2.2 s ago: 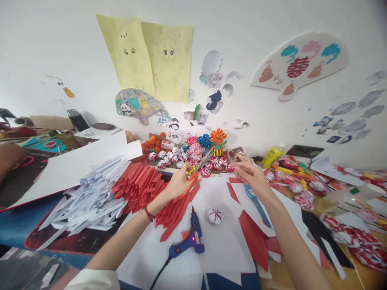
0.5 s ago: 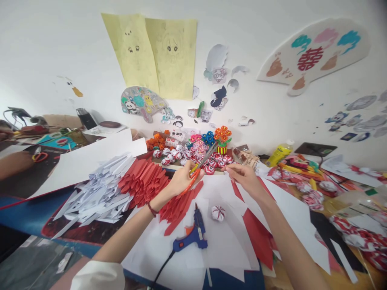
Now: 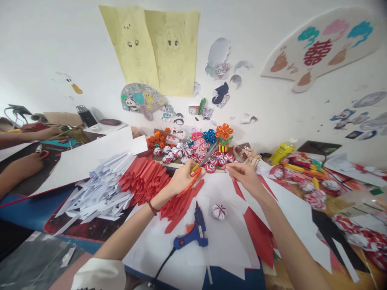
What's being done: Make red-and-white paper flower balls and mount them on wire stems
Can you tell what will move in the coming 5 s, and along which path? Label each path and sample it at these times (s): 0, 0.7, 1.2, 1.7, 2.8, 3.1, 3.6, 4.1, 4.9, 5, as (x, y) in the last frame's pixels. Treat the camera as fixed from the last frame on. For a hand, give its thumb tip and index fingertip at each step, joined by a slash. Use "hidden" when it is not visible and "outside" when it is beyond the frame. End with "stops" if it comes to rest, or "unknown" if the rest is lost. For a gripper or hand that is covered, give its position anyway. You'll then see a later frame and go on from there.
scissors with yellow and red handles: (201, 164) (194, 161) (187, 158) (180, 151) (221, 181) stops
thin wire stem: (221, 168) hidden hidden hidden hidden hidden (250, 201) (235, 227) hidden hidden
left hand: (203, 172)/(196, 170) (198, 163)/(188, 174) (192, 161)/(182, 170) (187, 149)/(179, 157) (220, 185)/(215, 182) (224, 188)/(218, 185) (242, 205)/(240, 208) (223, 236)/(227, 231) (201, 241)/(199, 225) (195, 241)/(189, 224)
right hand: (227, 167)/(223, 169) (218, 157)/(215, 160) (209, 151)/(208, 154) (200, 141)/(200, 144) (275, 172)/(272, 170) (274, 188)/(269, 186) (265, 196)/(260, 194) (249, 219)/(246, 221) (246, 220)/(243, 207) (243, 220)/(239, 207)

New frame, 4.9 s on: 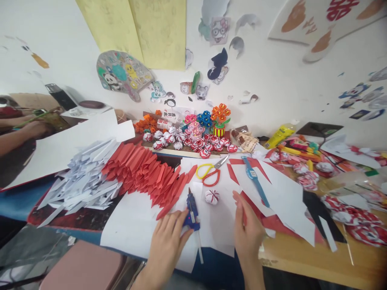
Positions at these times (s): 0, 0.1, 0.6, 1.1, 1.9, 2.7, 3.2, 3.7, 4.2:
blue hot glue gun: (191, 214) (190, 215) (190, 214) (181, 216) (190, 205) (197, 215) (199, 216) (197, 218) (185, 223)
left hand: (191, 229)/(189, 213) (186, 228)/(180, 212) (185, 226)/(185, 209) (174, 227)/(179, 214) (187, 209)/(191, 225) (194, 221)/(196, 213) (198, 219)/(197, 212) (193, 220)/(194, 213) (176, 236)/(175, 223)
right hand: (238, 207)/(236, 194) (235, 207)/(232, 193) (217, 219)/(204, 207) (226, 219)/(218, 202) (213, 199)/(219, 188) stops

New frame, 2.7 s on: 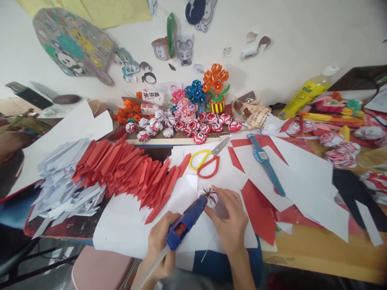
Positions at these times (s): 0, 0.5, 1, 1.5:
left hand: (177, 238)/(183, 221) (181, 235)/(185, 220) (175, 237)/(181, 221) (166, 244)/(167, 225)

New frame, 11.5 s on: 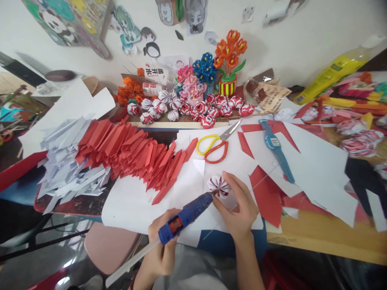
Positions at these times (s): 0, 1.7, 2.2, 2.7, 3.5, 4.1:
blue hot glue gun: (181, 219) (172, 199) (177, 209) (183, 220) (193, 197) (190, 200)
red-and-white paper flower ball: (219, 187) (222, 185) (220, 192) (224, 193) (231, 194) (222, 195)
thin wire stem: (239, 203) (246, 204) (240, 207) (242, 211) (249, 226) (247, 248)
left hand: (175, 231)/(175, 234) (162, 208)/(180, 218) unknown
right hand: (215, 192)/(226, 176) (217, 189)/(230, 176) (215, 194)/(227, 179) (217, 199)/(229, 181) (225, 204)/(236, 180) (218, 204)/(228, 176)

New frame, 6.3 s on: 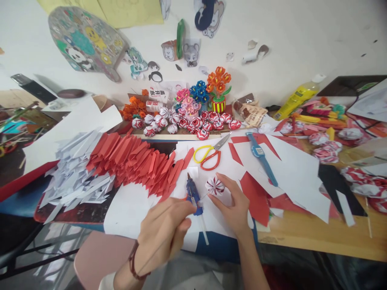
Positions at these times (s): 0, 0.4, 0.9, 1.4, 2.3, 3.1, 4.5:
red-and-white paper flower ball: (215, 186) (217, 180) (215, 154) (211, 151) (213, 154) (210, 157) (221, 151)
thin wire stem: hidden (225, 146) (225, 90) (209, 83) (220, 77) (232, 81) (254, 82)
right hand: (213, 194)/(218, 177) (210, 187)/(215, 170) (202, 158)/(211, 139) (211, 151)/(210, 138) (218, 149)/(210, 146) (222, 150)/(215, 145) (222, 159)/(230, 144)

